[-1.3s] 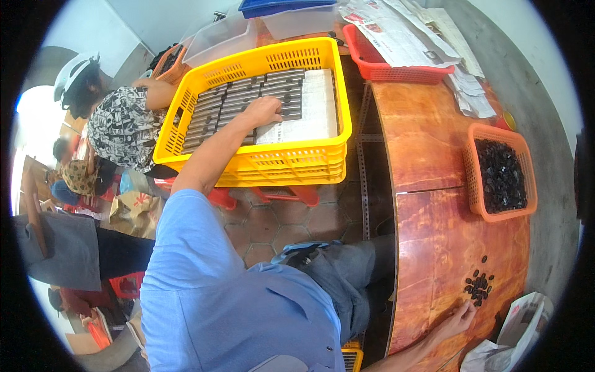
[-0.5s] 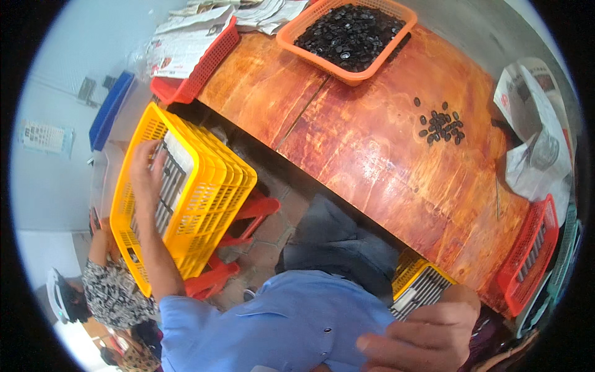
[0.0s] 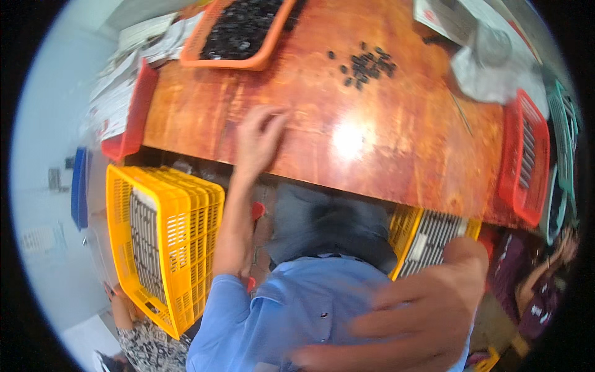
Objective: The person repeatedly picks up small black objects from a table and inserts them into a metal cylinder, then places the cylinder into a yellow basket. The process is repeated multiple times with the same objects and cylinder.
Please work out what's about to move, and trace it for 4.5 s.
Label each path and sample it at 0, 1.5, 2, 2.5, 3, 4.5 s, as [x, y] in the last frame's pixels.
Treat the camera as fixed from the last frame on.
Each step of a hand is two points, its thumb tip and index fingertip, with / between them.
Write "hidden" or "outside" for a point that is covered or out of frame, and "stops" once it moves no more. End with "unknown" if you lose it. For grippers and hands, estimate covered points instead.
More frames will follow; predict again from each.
gray metal cylinder: [523, 183] [528, 135] [368, 102] [356, 94] [356, 96] [347, 92]
thin metal pick tool: [462, 113] [462, 113] [462, 113] [462, 113] [462, 113] [395, 70]
left hand: [281, 118]/[280, 112] [290, 108]/[292, 104] [368, 99]/[375, 92] [361, 89]/[361, 78] [364, 93]/[362, 79] [353, 82]/[361, 76]
right hand: outside [520, 149]/[526, 131] [377, 106]/[354, 107] [395, 90]/[392, 83] [394, 82]/[393, 68] [394, 72]/[389, 65]

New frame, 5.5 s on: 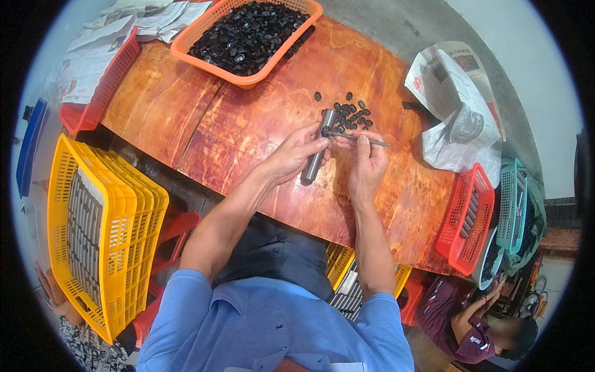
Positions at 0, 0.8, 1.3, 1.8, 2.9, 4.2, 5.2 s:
thin metal pick tool: [359, 139] [355, 140] [355, 144] [357, 139] [404, 149] [407, 172] [407, 172]
small black oval cap: hidden hidden hidden hidden hidden [366, 124] [353, 145]
right hand: [363, 136]/[353, 132] [356, 135]/[347, 132] [350, 140]/[345, 136] [358, 135]/[351, 132] [401, 148]/[406, 147] [363, 136]/[366, 131] [351, 148]/[358, 144]

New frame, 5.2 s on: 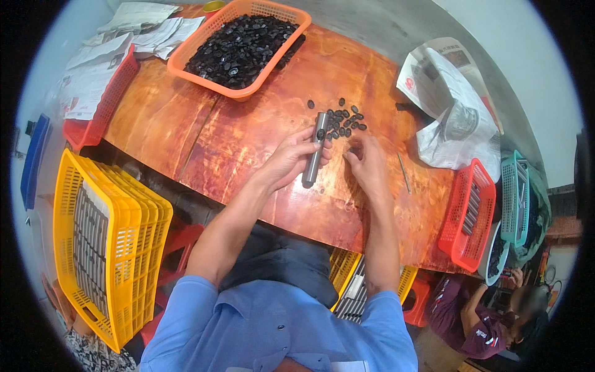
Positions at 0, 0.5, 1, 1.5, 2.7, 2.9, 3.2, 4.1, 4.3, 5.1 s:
gray metal cylinder: [316, 149] [319, 153] [320, 154] [311, 160] [320, 156] [319, 156] [317, 159] [333, 175] stops
small black oval cap: [349, 149] [328, 140] [327, 141] hidden hidden hidden hidden hidden hidden hidden
left hand: [317, 143]/[326, 132] [324, 150]/[333, 133] [325, 149]/[334, 131] [317, 138]/[326, 151] [322, 156]/[327, 155] [317, 161]/[323, 151] [317, 168]/[323, 149] [326, 183]/[334, 167] stops
right hand: [347, 153]/[353, 148] [333, 148]/[338, 137] [331, 149]/[332, 137] [333, 143]/[337, 126] [338, 142]/[336, 126] [337, 146]/[333, 131] [338, 151]/[331, 144] [349, 182]/[348, 171] [349, 184]/[349, 172] [343, 146]/[346, 145]

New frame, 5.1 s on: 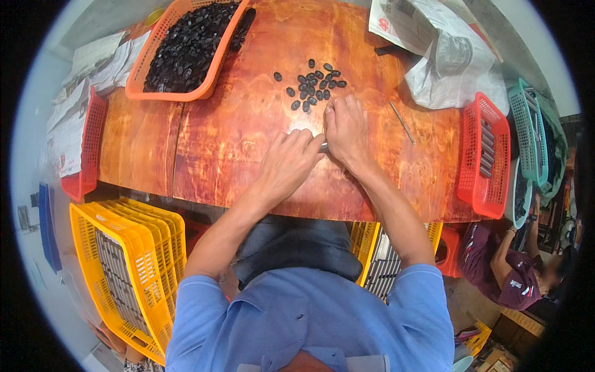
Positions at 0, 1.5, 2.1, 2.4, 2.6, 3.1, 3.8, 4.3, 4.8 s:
gray metal cylinder: [323, 147] [303, 155] [308, 141] [314, 139] [321, 147] [321, 155] [321, 160] [323, 160] [312, 139]
left hand: [319, 158]/[321, 139] [302, 132]/[320, 139] [314, 138]/[320, 138] [315, 153]/[315, 130] [315, 159]/[320, 137] [319, 163]/[323, 143] [321, 170]/[322, 154] [323, 171]/[321, 158] [325, 143]/[319, 121]
right hand: [328, 111]/[331, 109] [336, 104]/[332, 110] [333, 104]/[328, 116] [335, 103]/[329, 120] [331, 103]/[328, 116] [320, 123]/[324, 118] [326, 119]/[330, 118] [326, 117]/[329, 115] [362, 104]/[352, 113]

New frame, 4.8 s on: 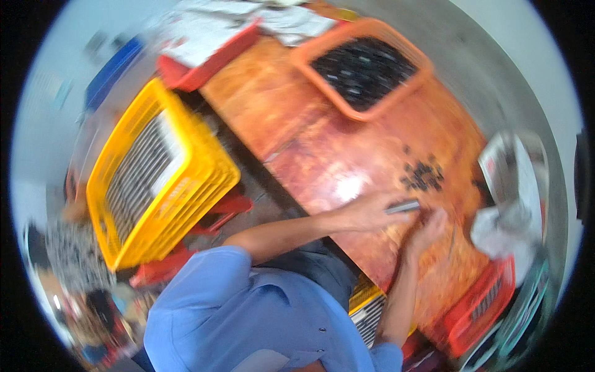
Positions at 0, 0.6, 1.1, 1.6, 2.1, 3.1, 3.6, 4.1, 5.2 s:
gray metal cylinder: [394, 209] [332, 195] [153, 153] [166, 174] [165, 175] [161, 178] [161, 178] hidden hidden
left hand: [403, 219]/[408, 201] [341, 205]/[341, 182] [163, 155]/[156, 144] [170, 174]/[165, 167] [165, 179]/[160, 171] [155, 153]/[148, 150] [258, 254]/[253, 253] [242, 260]/[242, 263] [238, 246]/[240, 242]
right hand: [440, 210]/[429, 211] [436, 198]/[428, 201] [431, 199]/[426, 203] [433, 202]/[428, 208] [432, 201]/[428, 205] [431, 198]/[428, 204] [430, 202]/[428, 206] [415, 204]/[415, 206] [405, 198]/[406, 201]

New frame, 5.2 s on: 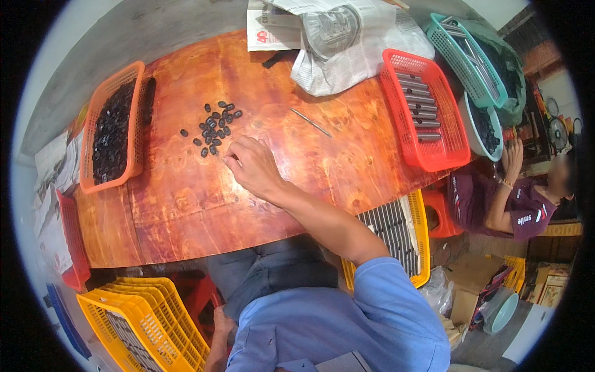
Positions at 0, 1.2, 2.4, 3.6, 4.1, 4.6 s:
gray metal cylinder: [428, 137] [428, 137] [428, 137] [429, 129] [309, 130] [225, 176]
left hand: [235, 311]/[233, 307] [232, 317]/[231, 315] [205, 279]/[206, 277] [207, 201]/[207, 197] [224, 184]/[223, 169] [227, 158]/[237, 146]
right hand: [227, 158]/[233, 158] [221, 159]/[228, 160] [229, 153]/[233, 149] [434, 135]/[434, 128] [318, 127]/[312, 117] [244, 180]/[239, 160]

